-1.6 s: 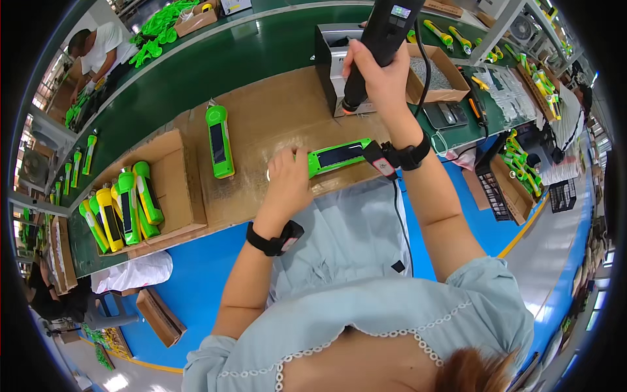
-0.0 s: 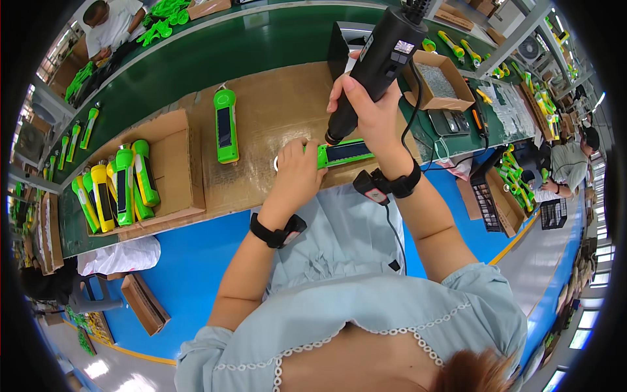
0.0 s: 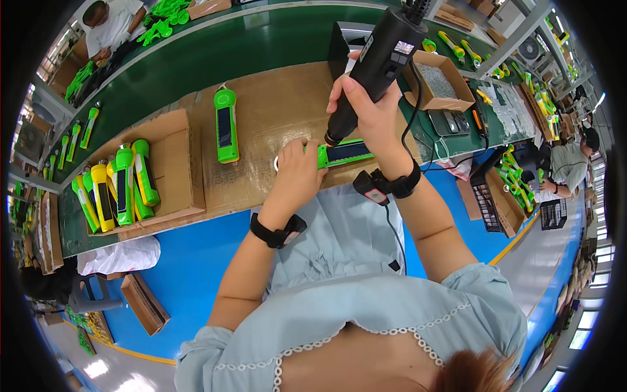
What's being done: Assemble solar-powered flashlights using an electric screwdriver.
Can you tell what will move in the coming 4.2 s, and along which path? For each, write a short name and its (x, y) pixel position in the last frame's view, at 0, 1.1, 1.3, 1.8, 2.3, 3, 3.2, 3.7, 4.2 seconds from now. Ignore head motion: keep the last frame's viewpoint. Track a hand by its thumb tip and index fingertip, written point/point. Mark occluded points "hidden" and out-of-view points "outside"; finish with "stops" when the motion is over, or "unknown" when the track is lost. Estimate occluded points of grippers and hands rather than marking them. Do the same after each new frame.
black electric screwdriver: (377, 67) (348, 70) (349, 71) (373, 67) (403, 81) (431, 35) (416, 31) (431, 90) (403, 93)
green solar flashlight: (338, 154) (328, 150) (327, 149) (327, 148) (305, 46) (328, 35) stops
green solar flashlight: (225, 125) (225, 125) (225, 125) (225, 125) (225, 125) (284, 153) (310, 155) (318, 149) (316, 151)
left hand: (323, 169)/(318, 142) (322, 167)/(316, 140) (321, 168)/(315, 142) (309, 174)/(301, 154) (304, 79)/(276, 74) (296, 167)/(288, 153) (320, 167)/(311, 149) (339, 158)/(334, 129) (341, 157)/(333, 130)
right hand: (343, 77)/(350, 55) (311, 92)/(324, 73) (311, 95)/(326, 76) (336, 80)/(345, 52) (363, 95)/(388, 71) (405, 32)/(420, 31) (393, 27)/(404, 28) (403, 89)/(416, 69) (368, 104)/(391, 85)

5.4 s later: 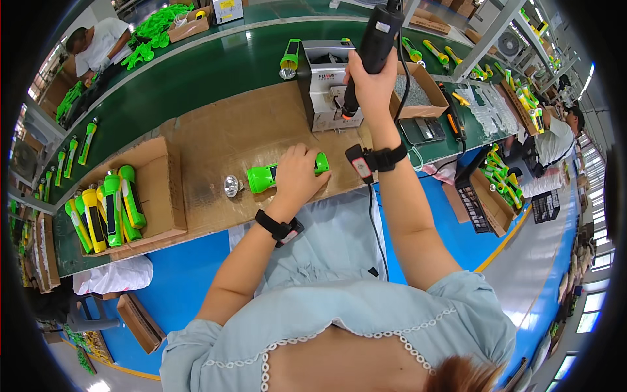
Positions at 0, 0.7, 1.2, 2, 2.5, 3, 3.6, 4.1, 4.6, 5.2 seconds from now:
black electric screwdriver: (374, 51) (375, 44) (390, 74) (352, 86) (382, 90) (375, 82) (365, 82) (349, 91) (353, 93) (383, 51)
left hand: (327, 173)/(319, 155) (328, 173)/(320, 154) (328, 174)/(321, 153) (338, 213)/(342, 209) (339, 183)/(337, 172) (347, 224)/(349, 216) (302, 86)/(298, 83) (314, 65)/(314, 57) (303, 182)/(291, 161) (281, 183)/(272, 160)
right hand: (348, 55)/(367, 49) (350, 46)/(368, 42) (363, 73)/(378, 61) (351, 45)/(363, 39) (357, 89)/(368, 77) (346, 88)/(352, 68) (335, 92)/(341, 72) (324, 102)/(331, 84) (324, 105)/(329, 86) (363, 46)/(376, 31)

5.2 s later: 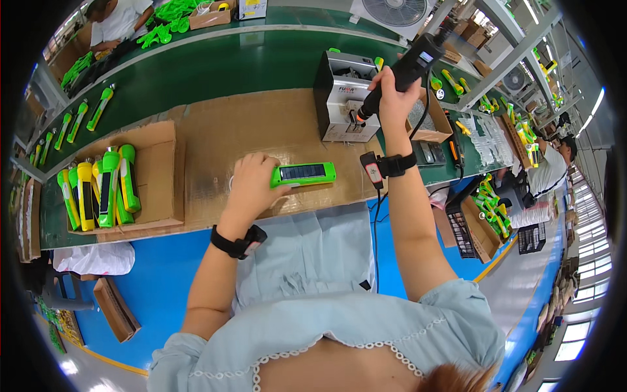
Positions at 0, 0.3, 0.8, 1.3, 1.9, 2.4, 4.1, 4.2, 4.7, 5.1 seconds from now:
black electric screwdriver: (404, 74) (402, 73) (376, 129) (354, 124) (422, 88) (383, 56) (403, 69) (392, 64) (379, 98) (346, 104)
green solar flashlight: (292, 174) (291, 177) (305, 176) (303, 175) (321, 175) (322, 178) (319, 178) (320, 178) (319, 178) (311, 178)
left hand: (285, 188)/(280, 164) (286, 191)/(280, 168) (303, 188)/(302, 165) (297, 190)/(298, 166) (293, 191)/(294, 168) stops
right hand: (387, 67)/(400, 55) (379, 71)/(390, 59) (343, 131)/(358, 101) (317, 138)/(331, 111) (384, 87)/(406, 80) (361, 64)/(376, 54) (381, 64)/(396, 64) (372, 62)/(387, 59) (350, 99)/(362, 82) (313, 114)/(332, 95)

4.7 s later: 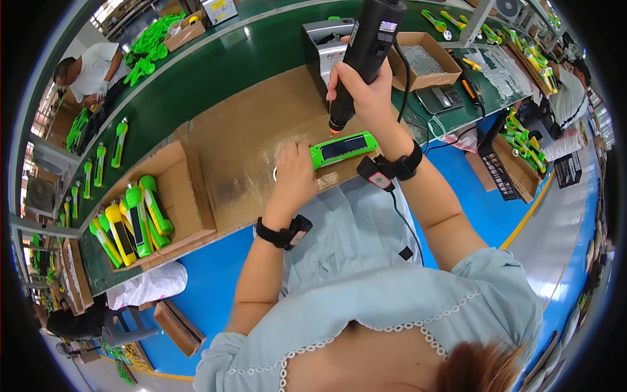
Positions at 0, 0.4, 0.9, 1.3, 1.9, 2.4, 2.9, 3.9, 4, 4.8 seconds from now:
black electric screwdriver: (365, 54) (334, 70) (323, 79) (343, 67) (394, 108) (422, 107) (440, 107) (440, 128) (439, 133) (403, 79)
green solar flashlight: (334, 151) (325, 153) (324, 155) (321, 154) (282, 37) stops
green solar flashlight: (120, 144) (120, 144) (120, 144) (120, 144) (120, 144) (121, 139) (99, 104) hidden hidden hidden
left hand: (308, 169)/(311, 145) (311, 172)/(312, 145) (315, 170)/(312, 143) (310, 176)/(305, 156) (268, 81)/(243, 76) (125, 152)/(122, 156) (120, 117)/(117, 131) unknown
right hand: (335, 64)/(343, 43) (303, 90)/(317, 65) (301, 100)/(304, 77) (316, 84)/(317, 50) (361, 128)/(376, 92) (443, 128)/(460, 110) (413, 115)/(429, 103) (419, 133)/(432, 125) (413, 138)/(429, 124) (383, 81)/(394, 57)

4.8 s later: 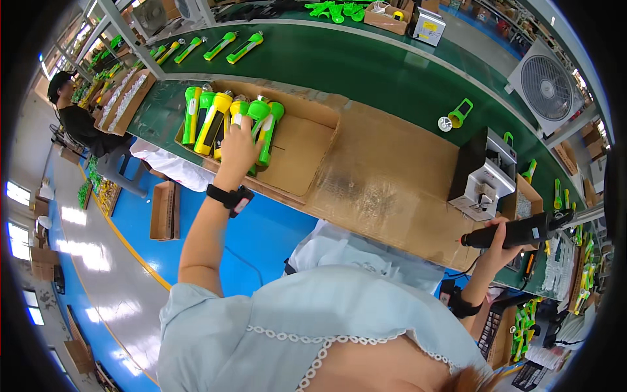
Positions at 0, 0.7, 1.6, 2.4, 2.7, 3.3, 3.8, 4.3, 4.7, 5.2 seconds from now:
black electric screwdriver: (509, 233) (520, 228) (528, 189) (495, 224) (494, 221) (526, 231) (532, 192) (513, 219) (509, 211) (496, 202)
green solar flashlight: (253, 125) (380, 139) (414, 191) (411, 212) (411, 211) (417, 213) stops
green solar flashlight: (268, 133) (341, 137) (359, 156) stops
left hand: (267, 145)/(248, 123) (347, 162)/(328, 103) (397, 200)/(413, 191) (417, 233)/(421, 209) (419, 233)/(422, 210) (420, 233)/(427, 211) stops
right hand: (500, 224)/(517, 215) (512, 217)/(528, 207) (515, 181)/(527, 170) (472, 217)/(487, 202) (469, 215)/(486, 201) (513, 223)/(528, 199) (520, 183)/(532, 172) (495, 209)/(509, 193) (488, 201)/(504, 188) (473, 196)/(484, 183)

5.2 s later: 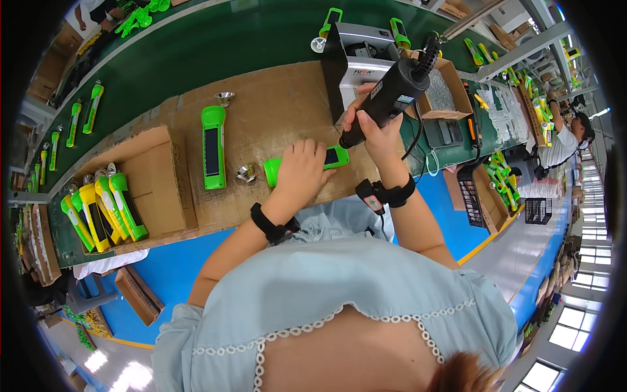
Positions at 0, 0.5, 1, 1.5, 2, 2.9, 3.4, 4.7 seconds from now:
black electric screwdriver: (388, 100) (407, 112) (442, 64) (424, 99) (398, 131) (379, 130) (466, 105) (381, 88)
green solar flashlight: (306, 164) (303, 164) (303, 164) (331, 150) (326, 150) (326, 153) (335, 151) (330, 151)
left hand: (331, 172)/(323, 147) (330, 170)/(319, 150) (292, 181)/(283, 155) (324, 165)/(317, 141) (326, 164)/(322, 140) (320, 165)/(314, 147) (315, 162)/(312, 144) (313, 164)/(310, 140)
right hand: (354, 110)/(361, 86) (374, 117)/(398, 76) (423, 57)/(436, 39) (407, 97)/(405, 66) (372, 142)/(383, 94) (341, 145)/(353, 107) (451, 94)/(460, 63) (348, 95)/(360, 66)

